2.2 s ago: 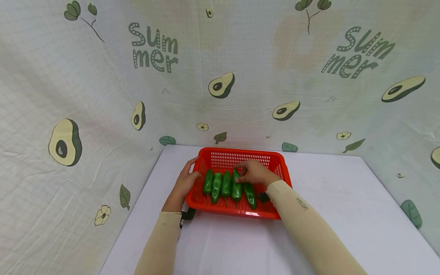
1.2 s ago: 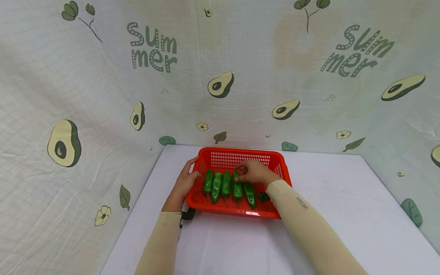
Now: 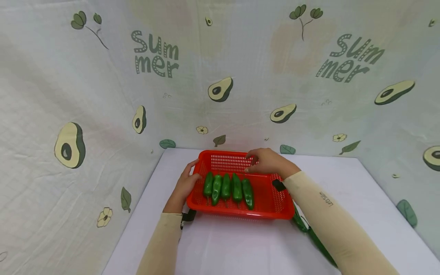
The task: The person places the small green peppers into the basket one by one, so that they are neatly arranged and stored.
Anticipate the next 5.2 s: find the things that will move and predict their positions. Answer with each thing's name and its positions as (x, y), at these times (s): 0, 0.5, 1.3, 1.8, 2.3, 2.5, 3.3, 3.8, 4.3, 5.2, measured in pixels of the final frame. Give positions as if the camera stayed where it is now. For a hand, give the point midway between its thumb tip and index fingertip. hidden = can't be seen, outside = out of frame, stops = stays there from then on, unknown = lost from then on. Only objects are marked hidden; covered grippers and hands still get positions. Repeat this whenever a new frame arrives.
small green pepper: (298, 219) (298, 219) (298, 219) (298, 219) (298, 219) (299, 219) (301, 213) (303, 208) (308, 200) (297, 170)
right hand: (247, 166) (284, 172) (298, 201) (296, 205) (295, 207) (295, 208) (300, 205) (303, 200) (309, 192) (300, 162)

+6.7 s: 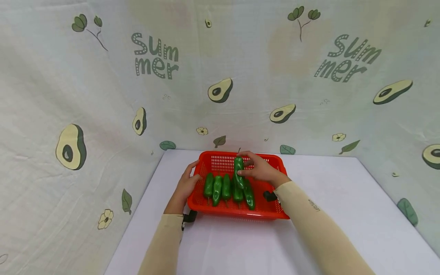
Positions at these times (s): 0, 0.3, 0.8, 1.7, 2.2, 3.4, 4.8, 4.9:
small green pepper: (239, 172) (236, 172) (234, 175) (230, 176) (232, 178) (234, 183) stops
right hand: (238, 165) (235, 166) (233, 169) (229, 171) (231, 172) (233, 178) stops

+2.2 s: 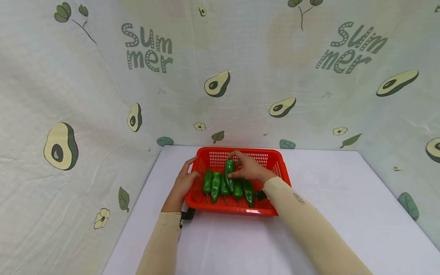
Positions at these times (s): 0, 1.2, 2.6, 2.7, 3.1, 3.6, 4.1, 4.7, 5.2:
small green pepper: (230, 175) (232, 180) (234, 183) stops

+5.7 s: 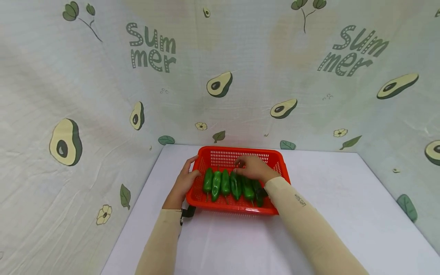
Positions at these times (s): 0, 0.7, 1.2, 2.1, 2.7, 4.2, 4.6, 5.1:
small green pepper: hidden (331, 246) (331, 246) (333, 248) (329, 246) (329, 247) (328, 240) (323, 216)
right hand: (235, 169) (259, 159) (302, 181) (329, 233) (324, 236) (325, 238) (323, 230) (322, 207)

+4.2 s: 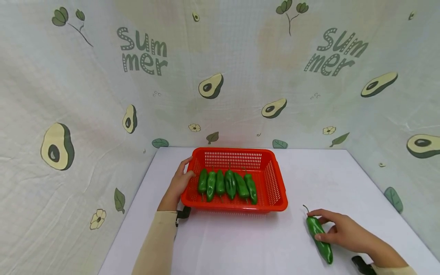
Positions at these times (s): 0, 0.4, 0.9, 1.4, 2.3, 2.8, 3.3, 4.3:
small green pepper: (320, 239) (319, 232) (314, 209) (305, 186) (278, 158) (253, 162) (238, 166) (226, 173)
right hand: (317, 231) (315, 223) (313, 201) (304, 179) (278, 151) (252, 155) (236, 160) (225, 167)

